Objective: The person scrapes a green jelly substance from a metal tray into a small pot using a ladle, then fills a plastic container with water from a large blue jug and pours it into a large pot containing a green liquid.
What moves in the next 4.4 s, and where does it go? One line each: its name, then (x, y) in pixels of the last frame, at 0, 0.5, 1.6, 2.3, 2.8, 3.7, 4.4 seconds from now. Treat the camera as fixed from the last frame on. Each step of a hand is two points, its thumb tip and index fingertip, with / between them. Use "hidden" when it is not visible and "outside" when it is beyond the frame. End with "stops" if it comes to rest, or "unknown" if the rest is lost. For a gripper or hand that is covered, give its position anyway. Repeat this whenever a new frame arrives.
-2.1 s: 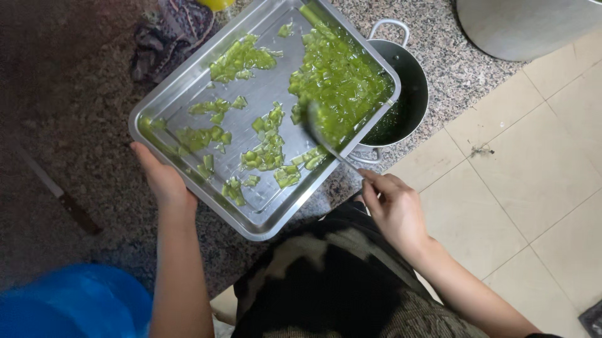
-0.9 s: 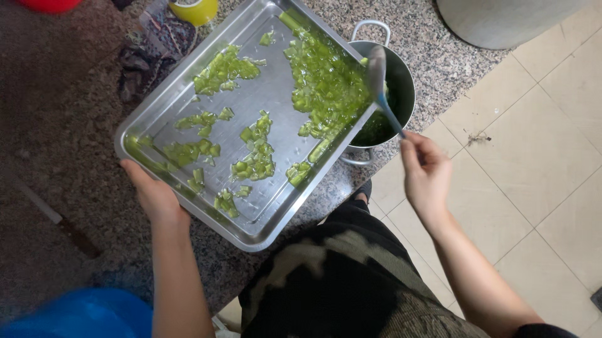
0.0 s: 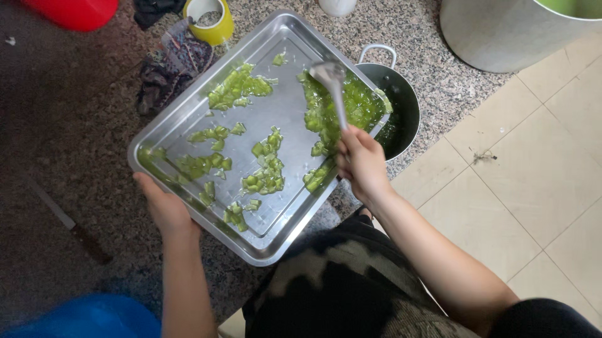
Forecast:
metal ladle: (334, 89) (360, 140) (363, 116) (279, 100) (207, 150) (212, 159) (246, 175)
left hand: (137, 176)/(162, 159) (138, 168)/(165, 144) (137, 174)/(159, 154) (139, 168)/(166, 141) (145, 173)/(166, 150) (145, 172)/(173, 151) (145, 172)/(164, 154)
right hand: (346, 132)/(337, 132) (375, 183)/(374, 174) (382, 170)/(376, 164) (308, 143)/(302, 142) (258, 179)/(249, 183) (266, 191)/(258, 191) (305, 200)/(300, 195)

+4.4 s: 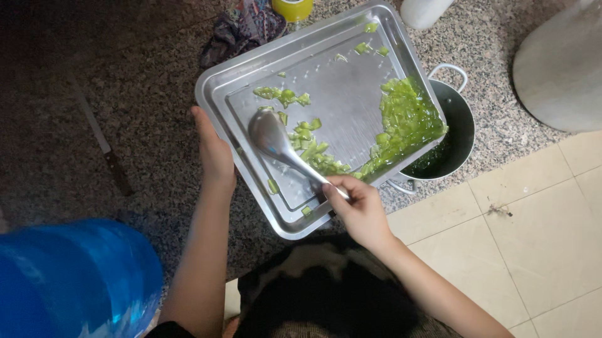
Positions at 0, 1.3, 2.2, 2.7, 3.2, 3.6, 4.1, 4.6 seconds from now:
rectangular metal tray: (322, 117) (320, 115) (309, 111) (311, 113) (312, 104) (308, 105) stops
metal ladle: (284, 150) (279, 158) (365, 172) (370, 177) (359, 149) (403, 151) (385, 112) (399, 95)
left hand: (196, 112)/(212, 102) (195, 107)/(212, 98) (190, 99)/(200, 87) (199, 90)/(214, 82) (226, 99)/(217, 99) (220, 96)/(221, 85) (225, 93)/(226, 80) (224, 92)/(223, 81)
right hand: (332, 193)/(328, 187) (325, 202)/(315, 199) (415, 201)/(409, 196) (429, 192)/(425, 187) (392, 194)/(389, 191) (418, 198)/(416, 196) (392, 158)/(387, 150) (397, 135)/(388, 128)

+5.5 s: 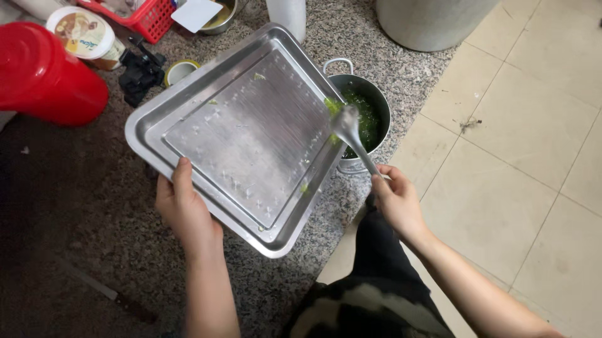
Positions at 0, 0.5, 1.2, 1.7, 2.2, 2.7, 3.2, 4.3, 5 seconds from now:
rectangular metal tray: (241, 137) (270, 124) (266, 123) (265, 117) (273, 111) (292, 102) (319, 90) (310, 92) (308, 90)
metal ladle: (353, 138) (408, 176) (431, 146) (419, 107) (427, 90) (430, 108) (430, 109) (455, 42) (428, 100)
left hand: (182, 161)/(183, 146) (225, 145)/(216, 129) (226, 140)/(220, 127) (227, 137)/(222, 126) (236, 146)/(233, 133) (250, 148)/(254, 142) (271, 140)/(274, 136) (254, 149)/(257, 154) (250, 152)/(253, 168)
right hand: (375, 178)/(372, 172) (413, 181)/(405, 175) (409, 122)/(401, 120) (428, 87)/(423, 84) (439, 123)/(439, 124) (429, 140)/(427, 142) (431, 140)/(430, 142) (429, 122)/(423, 117) (424, 139)/(424, 140)

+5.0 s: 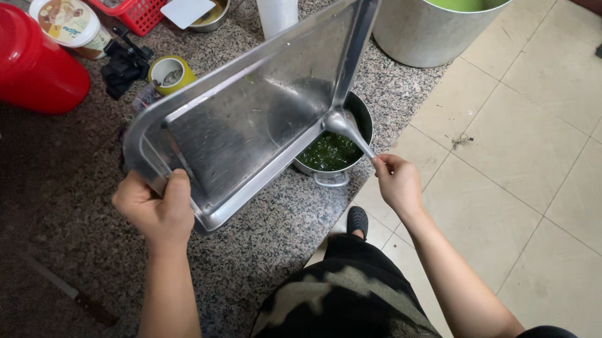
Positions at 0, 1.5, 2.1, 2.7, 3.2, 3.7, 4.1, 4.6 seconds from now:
rectangular metal tray: (252, 108) (132, 234) (123, 241) (113, 244) (103, 243) (76, 251) stops
metal ladle: (348, 130) (215, 200) (206, 194) (153, 250) (98, 263) stops
patterned purple cloth: (141, 101) (141, 101) (141, 101) (141, 101) (141, 101) (141, 101) (141, 101) (152, 106)
left hand: (173, 172)/(176, 188) (145, 308)/(142, 292) (158, 288)/(154, 277) (145, 301)/(142, 294) (117, 305)/(118, 296) (103, 320)/(102, 328) (164, 181)/(132, 170) (184, 131)/(178, 116)
right hand: (375, 159)/(378, 160) (281, 217)/(269, 209) (277, 207)/(264, 201) (203, 260)/(195, 251) (186, 282)/(182, 267) (260, 236)/(251, 234) (259, 210)/(252, 210) (286, 183)/(278, 182)

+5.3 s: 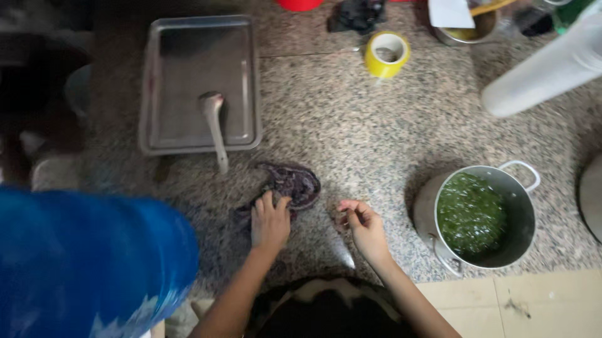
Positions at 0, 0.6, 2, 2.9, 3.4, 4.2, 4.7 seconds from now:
metal ladle: (215, 127) (215, 127) (215, 127) (215, 127) (246, 87) (325, 214) (282, 194)
small two-handled metal pot: (478, 217) (478, 217) (412, 240) (319, 263) stops
patterned purple cloth: (285, 190) (206, 182) (230, 192) stops
left hand: (287, 213)/(286, 200) (200, 184)/(200, 185) (377, 286)/(377, 262) (294, 297)/(258, 290) (261, 126)/(242, 115) (330, 296)/(323, 286) (401, 320)/(390, 295)
right hand: (349, 211)/(341, 206) (329, 244)/(322, 236) (479, 281)/(476, 268) (368, 268)/(357, 258) (409, 234)/(399, 223) (392, 215)/(381, 211) (450, 213)/(443, 207)

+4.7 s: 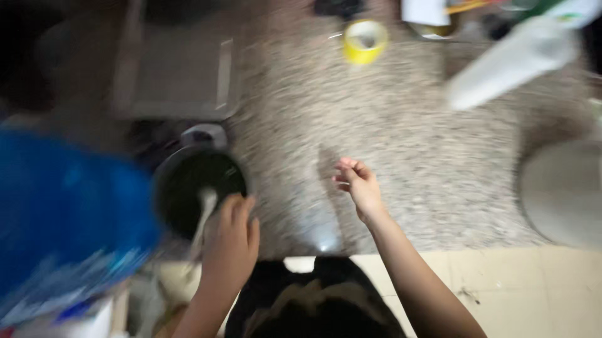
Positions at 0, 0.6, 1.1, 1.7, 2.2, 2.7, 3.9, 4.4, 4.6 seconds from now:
tall translucent plastic container: (513, 64) (554, 62) (343, 256) (36, 300) (15, 257) (14, 244) (24, 246) (28, 246) (30, 245)
left hand: (256, 223)/(250, 200) (389, 257)/(382, 231) (309, 294)/(290, 251) (20, 232)/(28, 223) (27, 224)/(47, 218) (46, 217)/(66, 216) (58, 218)/(75, 212) (60, 222)/(77, 216) (63, 222)/(79, 218)
right hand: (346, 168)/(343, 164) (513, 58)/(593, 51) (338, 265)/(368, 185) (52, 305)/(74, 236) (34, 279)/(59, 218) (38, 271)/(80, 217) (43, 271)/(91, 216) (49, 268)/(88, 218) (51, 267)/(90, 216)

